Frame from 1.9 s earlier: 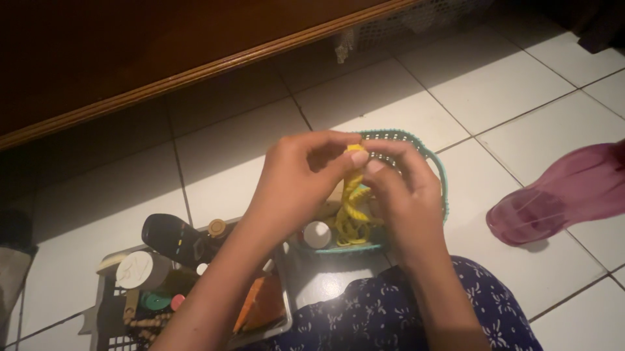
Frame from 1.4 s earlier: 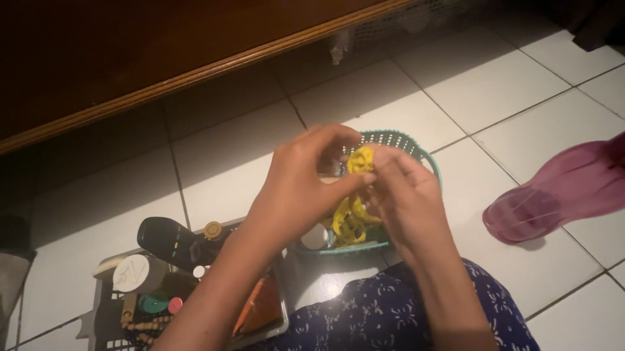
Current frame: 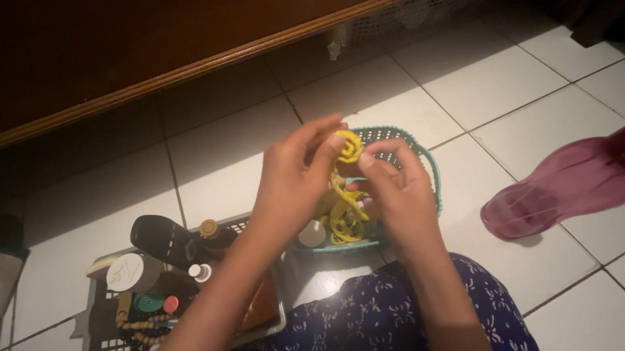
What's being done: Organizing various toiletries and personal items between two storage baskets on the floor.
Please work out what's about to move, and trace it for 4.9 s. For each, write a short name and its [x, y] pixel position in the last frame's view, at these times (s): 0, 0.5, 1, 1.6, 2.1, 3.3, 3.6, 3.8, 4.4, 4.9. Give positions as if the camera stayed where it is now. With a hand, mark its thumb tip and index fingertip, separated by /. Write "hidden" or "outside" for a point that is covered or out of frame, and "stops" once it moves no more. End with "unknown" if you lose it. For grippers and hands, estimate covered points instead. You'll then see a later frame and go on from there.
yellow braided cord: [349, 158] [349, 164] [358, 153] [354, 147] [353, 146] [322, 151] [326, 164] [327, 162] [337, 170] [346, 163]
left hand: [340, 142]/[336, 114] [349, 152]/[350, 100] [354, 146]/[354, 129] [348, 136]/[349, 126] [353, 136]/[349, 130] [309, 128]/[317, 148] [312, 144]/[328, 168] [313, 142]/[329, 167] [331, 151]/[335, 171] [328, 144]/[345, 166]
right hand: [363, 160]/[362, 153] [358, 163]/[348, 153] [355, 168]/[354, 157] [355, 160]/[354, 151] [359, 159]/[351, 148] [345, 175]/[348, 155] [351, 170]/[357, 152] [354, 165]/[352, 151] [361, 154]/[365, 151] [372, 149]/[371, 143]

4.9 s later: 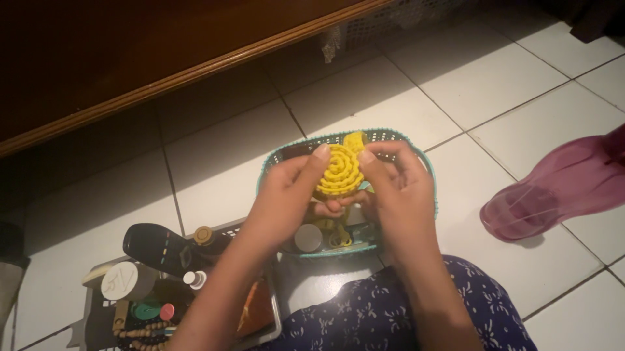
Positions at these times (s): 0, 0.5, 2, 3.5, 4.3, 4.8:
yellow braided cord: [340, 170] [334, 185] [335, 200] [343, 164] [374, 165] [320, 238]
small white bottle: [308, 238] [308, 238] [308, 238] [308, 238] [311, 198] [298, 202]
left hand: [321, 151]/[340, 172] [338, 145]/[324, 126] [327, 170]/[340, 171] [327, 134]/[325, 136] [309, 220]/[297, 209] [290, 222]/[295, 200]
right hand: [365, 155]/[365, 149] [343, 177]/[350, 161] [370, 158]/[369, 161] [354, 155]/[344, 141] [385, 170]/[381, 148] [314, 227]/[302, 204]

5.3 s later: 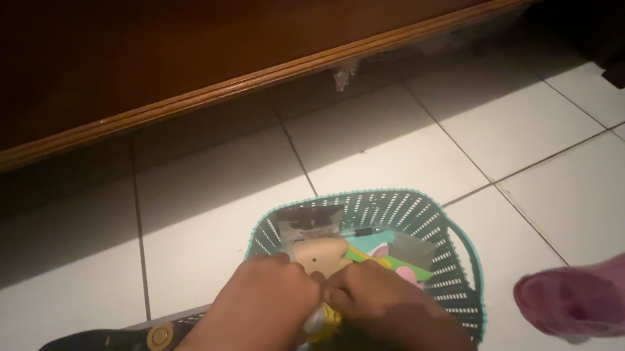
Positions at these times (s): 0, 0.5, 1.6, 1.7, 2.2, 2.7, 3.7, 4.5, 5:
yellow braided cord: [329, 319] outside stops
small white bottle: [314, 318] [322, 311] [318, 320] [318, 321] outside stops
green plastic comb: [387, 263] [387, 263] [387, 263] [387, 263] [387, 263] [387, 263] [387, 263] [387, 263] [355, 276]
beige tooth-shaped toy: [321, 256] [321, 256] [321, 256] [321, 256] [321, 256] [321, 256] [321, 256] [333, 271] [335, 268]
left hand: [288, 320]/[292, 305] [312, 319]/[313, 294] [308, 341]/[315, 298] [310, 344]/[324, 294] [306, 326]/[292, 285] outside outside [307, 311]/[312, 290] [309, 314]/[302, 312]
right hand: [333, 296]/[337, 300] [349, 287]/[355, 295] [345, 307]/[352, 309] [347, 296]/[352, 298] [434, 243]/[410, 225] [400, 269]/[394, 253] outside [327, 307]/[325, 258] [363, 288]/[361, 253]

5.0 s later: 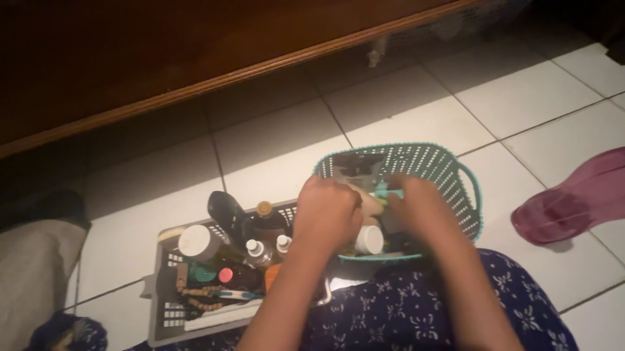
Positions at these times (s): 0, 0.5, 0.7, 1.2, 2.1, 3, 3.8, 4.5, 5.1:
green plastic comb: [382, 201] [383, 203] [382, 201] [380, 177] [351, 180] stops
beige tooth-shaped toy: [365, 204] [366, 205] [366, 204] [365, 204] [353, 196] [359, 199] [356, 204] stops
round pink case: [427, 209] [427, 209] [427, 209] [427, 209] [427, 209] [427, 209] [427, 209] [408, 214] [475, 163]
small mauve bottle with black cap: hidden hidden hidden hidden hidden hidden hidden [237, 277] [387, 175]
left hand: [354, 210]/[348, 211] [355, 208]/[348, 211] [355, 207]/[349, 210] [355, 208]/[347, 213] [356, 208]/[347, 208] [364, 202]/[357, 204] [229, 281]/[221, 263] [220, 289]/[221, 269] [385, 160]/[381, 149]
right hand: [390, 200]/[388, 180] [388, 210]/[394, 215] [381, 214]/[393, 219] [397, 181]/[403, 181] [361, 184]/[360, 180] [368, 194]/[373, 192] [270, 243]/[269, 237] [400, 213]/[403, 211] [484, 170]/[477, 157]

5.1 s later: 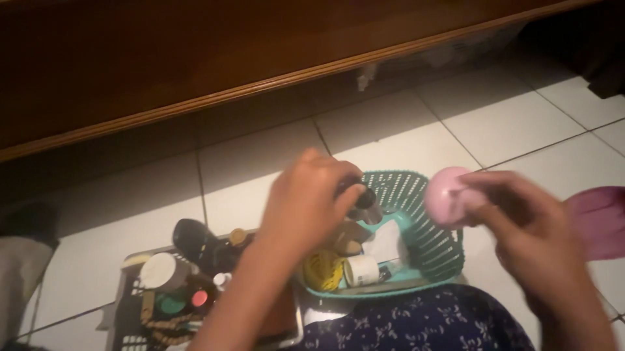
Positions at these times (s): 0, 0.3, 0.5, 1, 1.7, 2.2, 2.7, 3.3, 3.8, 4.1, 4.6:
round pink case: [452, 197] [494, 195] [486, 191] [486, 195] [486, 205] [487, 198] [478, 198] [457, 198] [434, 204] [428, 210] [429, 210]
small mauve bottle with black cap: [365, 204] [395, 215] [400, 213] [399, 209] [399, 209] [399, 209] [399, 209] [399, 209] [399, 209] [399, 209] hidden
brown bottle with gold cap: [237, 246] [237, 246] [237, 246] [236, 248] [233, 252] [349, 182] [390, 210] [378, 198] stops
tall clear oil bottle with white cap: [168, 276] [168, 276] [168, 276] [168, 276] [168, 276] [168, 276] [168, 276] [168, 276] [168, 276] [156, 271] [133, 175]
left hand: [360, 192]/[357, 180] [399, 199]/[395, 191] [408, 199]/[403, 192] [285, 233]/[283, 219] [242, 257]/[231, 240] [355, 172]/[324, 159] [401, 200]/[389, 191] [285, 223]/[278, 203] [204, 271]/[178, 233] [173, 285]/[152, 264] [194, 201]/[185, 162]
right hand: [461, 204]/[455, 190] [514, 197]/[512, 178] [506, 192]/[503, 174] [500, 197]/[495, 175] [499, 202]/[495, 182] [500, 196]/[494, 176] [486, 197]/[474, 180] [470, 195]/[456, 178] [446, 202]/[434, 187] [438, 205]/[427, 192] [443, 205]/[429, 190]

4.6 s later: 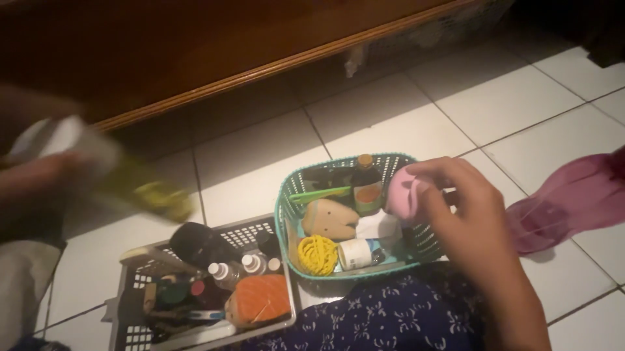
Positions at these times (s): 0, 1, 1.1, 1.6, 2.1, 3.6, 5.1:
small white bottle: [354, 254] [354, 254] [354, 254] [354, 254] hidden [354, 246] [308, 324]
round pink case: [411, 193] [446, 216] [421, 214] [380, 231] [376, 238] [386, 244] [386, 244]
tall clear oil bottle with white cap: [112, 171] [403, 198] [402, 181] [389, 178] [389, 178] [386, 186] [363, 277]
left hand: [172, 194]/[164, 156] [417, 187]/[419, 167] [411, 172]/[413, 152] [345, 237]/[335, 223] [371, 261]/[354, 236] [347, 260]/[353, 235] [122, 315]/[98, 291]
right hand: [425, 187]/[412, 173] [453, 211]/[445, 211] [433, 217]/[428, 226] [383, 221]/[375, 213] [393, 225]/[379, 216] [376, 190]/[370, 156] [193, 289]/[159, 247]

